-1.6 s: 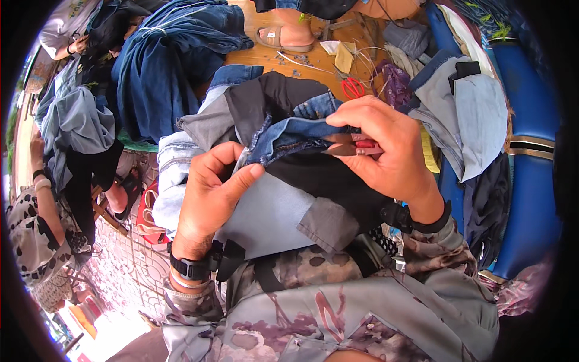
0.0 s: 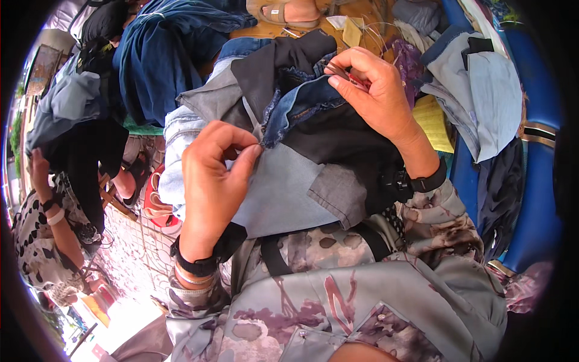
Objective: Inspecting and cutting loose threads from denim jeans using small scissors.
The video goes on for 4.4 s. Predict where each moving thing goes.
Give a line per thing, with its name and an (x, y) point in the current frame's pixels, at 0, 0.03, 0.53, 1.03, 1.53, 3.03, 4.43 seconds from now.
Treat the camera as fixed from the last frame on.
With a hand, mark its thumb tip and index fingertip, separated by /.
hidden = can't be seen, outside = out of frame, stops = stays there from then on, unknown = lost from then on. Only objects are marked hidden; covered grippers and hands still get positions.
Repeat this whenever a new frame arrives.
small red thread snips: (346, 75) (347, 76) (401, 74) (308, 191) (301, 180) (294, 182) (303, 175)
left hand: (252, 149)/(250, 146) (251, 151)/(249, 149) (231, 156)/(228, 155) (243, 154)/(238, 152) (243, 155)/(241, 151) (248, 156)/(244, 157) (251, 151)/(247, 150)
right hand: (334, 78)/(335, 67) (335, 78)/(335, 68) (381, 79)/(376, 63) (309, 167)/(281, 195) (297, 156)/(275, 184) (287, 157)/(269, 186) (300, 154)/(281, 180)

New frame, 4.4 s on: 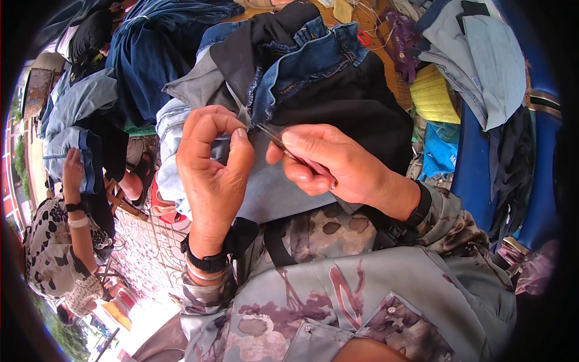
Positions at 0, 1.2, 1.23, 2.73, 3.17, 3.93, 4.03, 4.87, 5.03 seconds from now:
inside-out denim jeans: (279, 114) (275, 119) (275, 119) (233, 115) (225, 124) (232, 130) (233, 128) (246, 126) (253, 125)
small red thread snips: (296, 154) (320, 120) (326, 115) (252, 44) (274, 82) (264, 84) (265, 86) (281, 78) (281, 94)
left hand: (239, 135)/(234, 134) (180, 193)/(177, 197) (178, 204)/(176, 210) (220, 103)/(231, 103) (218, 105)/(220, 95) (220, 112)/(216, 107) (217, 121)/(218, 113) (241, 128)/(236, 126) (242, 130)/(237, 127)
right hand: (289, 132)/(272, 162) (324, 108)/(294, 135) (337, 102)/(300, 127) (240, 69)/(237, 60) (250, 101)/(229, 70) (252, 108)/(241, 96) (252, 108)/(242, 94) (274, 96)/(263, 66) (283, 107)/(273, 84)

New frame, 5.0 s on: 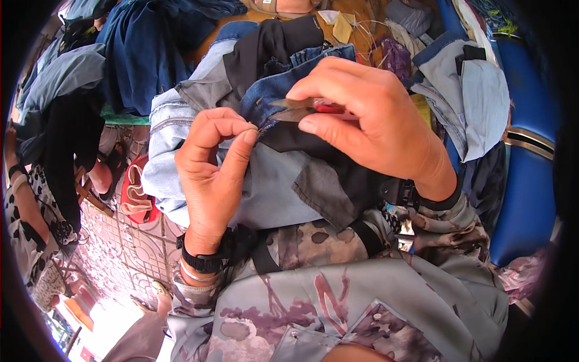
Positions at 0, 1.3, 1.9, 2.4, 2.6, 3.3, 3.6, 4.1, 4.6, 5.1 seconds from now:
small red thread snips: (309, 109) (291, 131) (280, 139) (307, 97) (291, 97) (323, 46) (267, 101) (308, 110) (308, 113) (311, 138)
left hand: (252, 136)/(248, 133) (250, 138)/(244, 135) (246, 139)/(243, 138) (153, 144)/(167, 137) (260, 124)/(257, 126) (231, 125)/(247, 113) (233, 128)/(254, 131) (276, 106)/(274, 121) (242, 103)/(270, 104) (234, 113)/(264, 109)
right hand: (309, 121)/(304, 97) (306, 136)/(302, 121) (293, 141)/(291, 128) (293, 109)/(288, 89) (281, 112)/(275, 88) (304, 69)/(293, 41) (268, 102)/(250, 80) (294, 120)/(286, 95) (287, 123)/(288, 95) (307, 146)/(302, 118)

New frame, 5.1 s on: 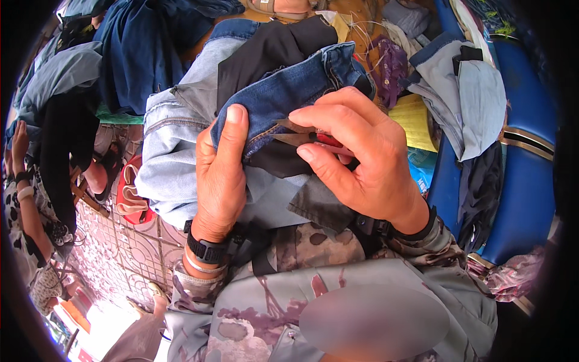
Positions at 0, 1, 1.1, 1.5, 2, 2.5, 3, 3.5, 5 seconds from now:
inside-out denim jeans: (262, 134) (262, 135) (262, 134) (264, 135) (264, 134) (264, 135) (264, 134) (287, 133) (312, 134)
small red thread snips: (312, 137) (310, 133) (311, 132) (312, 133) (307, 135) (305, 132) (306, 140) (318, 129) (334, 122)
left hand: (235, 111)/(264, 107) (234, 106)/(270, 107) (236, 106)/(271, 107) (236, 106)/(272, 110) (237, 106)/(273, 110) (237, 105)/(271, 111) (249, 107)/(276, 115) (263, 131)/(265, 119) (286, 144)/(279, 140)
right hand: (308, 145)/(304, 117) (301, 142)/(299, 115) (302, 142)/(300, 115) (305, 143)/(301, 115) (304, 143)/(298, 119) (301, 138)/(295, 116) (296, 148)/(297, 122) (309, 134)/(311, 108) (325, 125)/(333, 109)

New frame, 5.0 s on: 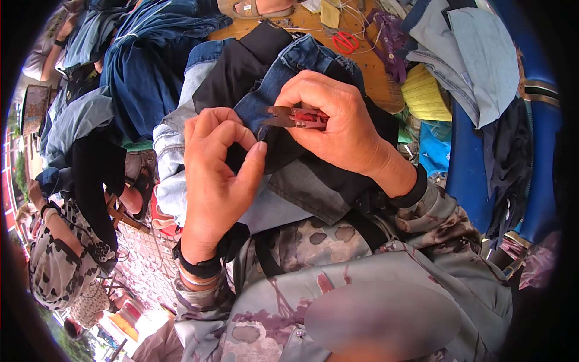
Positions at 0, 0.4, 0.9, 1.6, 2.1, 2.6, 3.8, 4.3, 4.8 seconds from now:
inside-out denim jeans: (276, 136) (275, 137) (256, 145) (247, 150) (239, 144) (225, 137) (259, 142) (272, 140) (237, 150)
small red thread snips: (297, 118) (301, 134) (284, 136) (252, 152) (330, 66) hidden (348, 47) (318, 46) (262, 24)
left hand: (255, 149)/(245, 149) (211, 143)/(218, 135) (214, 152)/(214, 153) (203, 150)/(209, 148) (211, 154)/(201, 154) (205, 150)/(193, 151) (234, 179)/(204, 157) (250, 157)/(242, 151) (179, 183)/(164, 155)
right hand: (291, 123)/(288, 106) (292, 138)/(287, 123) (285, 147)/(278, 125) (276, 156)/(266, 144) (324, 78)/(322, 63) (299, 63)/(298, 59) (335, 50)/(330, 48) (302, 55)/(303, 42) (245, 47)/(253, 51)

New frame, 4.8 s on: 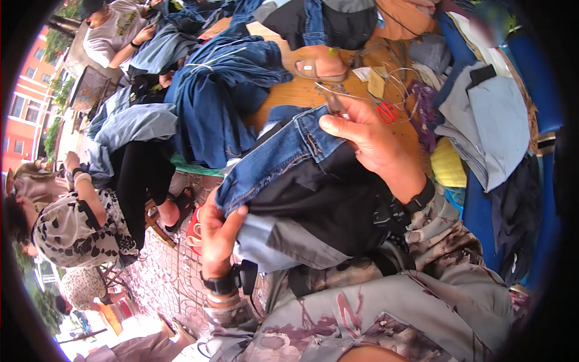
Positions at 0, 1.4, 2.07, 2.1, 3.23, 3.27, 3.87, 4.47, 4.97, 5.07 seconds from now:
inside-out denim jeans: (303, 190) (280, 197) (284, 178) (283, 177) (293, 177) (295, 175) (287, 179) (289, 175) (303, 176) (303, 173)
small red thread snips: (336, 106) (312, 102) (297, 112) (296, 111) (298, 111) (301, 111) (303, 114) (294, 112) (299, 104) (307, 97)
left hand: (246, 206)/(238, 182) (261, 179)/(252, 165) (284, 159)/(261, 123) (286, 159)/(262, 121) (281, 162)/(264, 126) (279, 160)/(263, 129) (288, 146)/(283, 143) (274, 144)/(273, 149) stops
right hand: (324, 121)/(327, 124) (287, 117)/(282, 117) (287, 120)/(279, 119) (287, 119)/(279, 117) (291, 118)/(282, 122) (292, 118)/(284, 122) (299, 124)/(294, 122) (285, 124)/(285, 124) (296, 110)/(293, 107) (303, 105)/(303, 99)

